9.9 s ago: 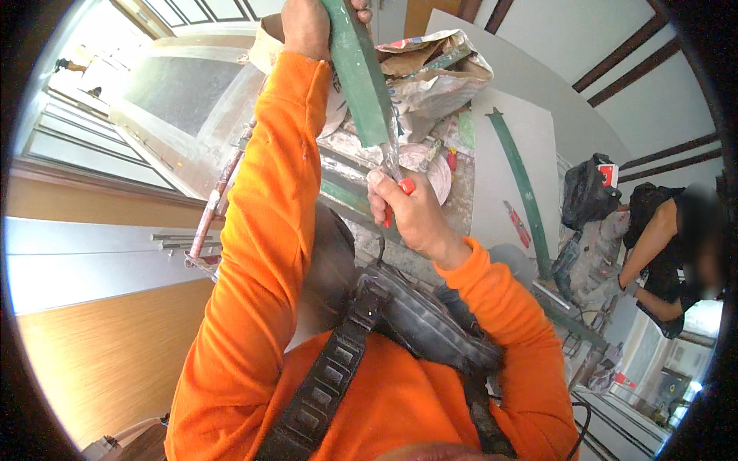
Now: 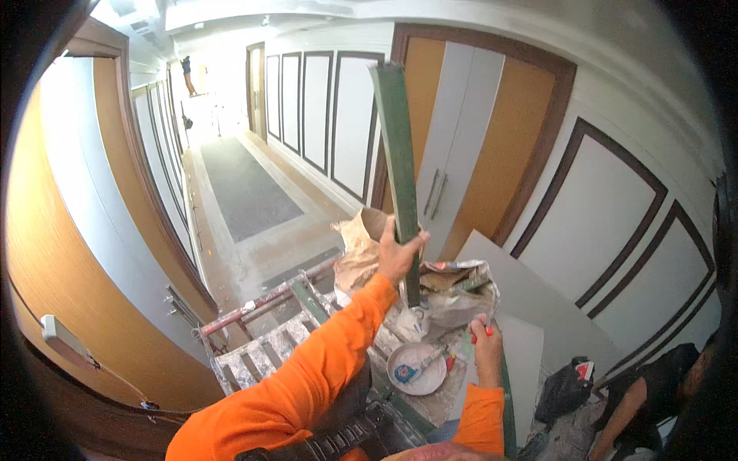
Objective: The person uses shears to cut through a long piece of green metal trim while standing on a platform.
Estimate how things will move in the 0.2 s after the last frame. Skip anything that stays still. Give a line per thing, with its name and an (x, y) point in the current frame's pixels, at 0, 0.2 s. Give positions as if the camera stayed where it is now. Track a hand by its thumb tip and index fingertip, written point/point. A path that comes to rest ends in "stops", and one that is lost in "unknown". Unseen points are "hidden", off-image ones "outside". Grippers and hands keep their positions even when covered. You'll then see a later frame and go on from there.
long green metal trim: (402, 190) (377, 197)
red-handled metal shears: (487, 327) (464, 335)
left hand: (424, 239)/(410, 227) (394, 209)/(386, 206)
right hand: (474, 325)/(474, 325) (458, 334)/(455, 336)

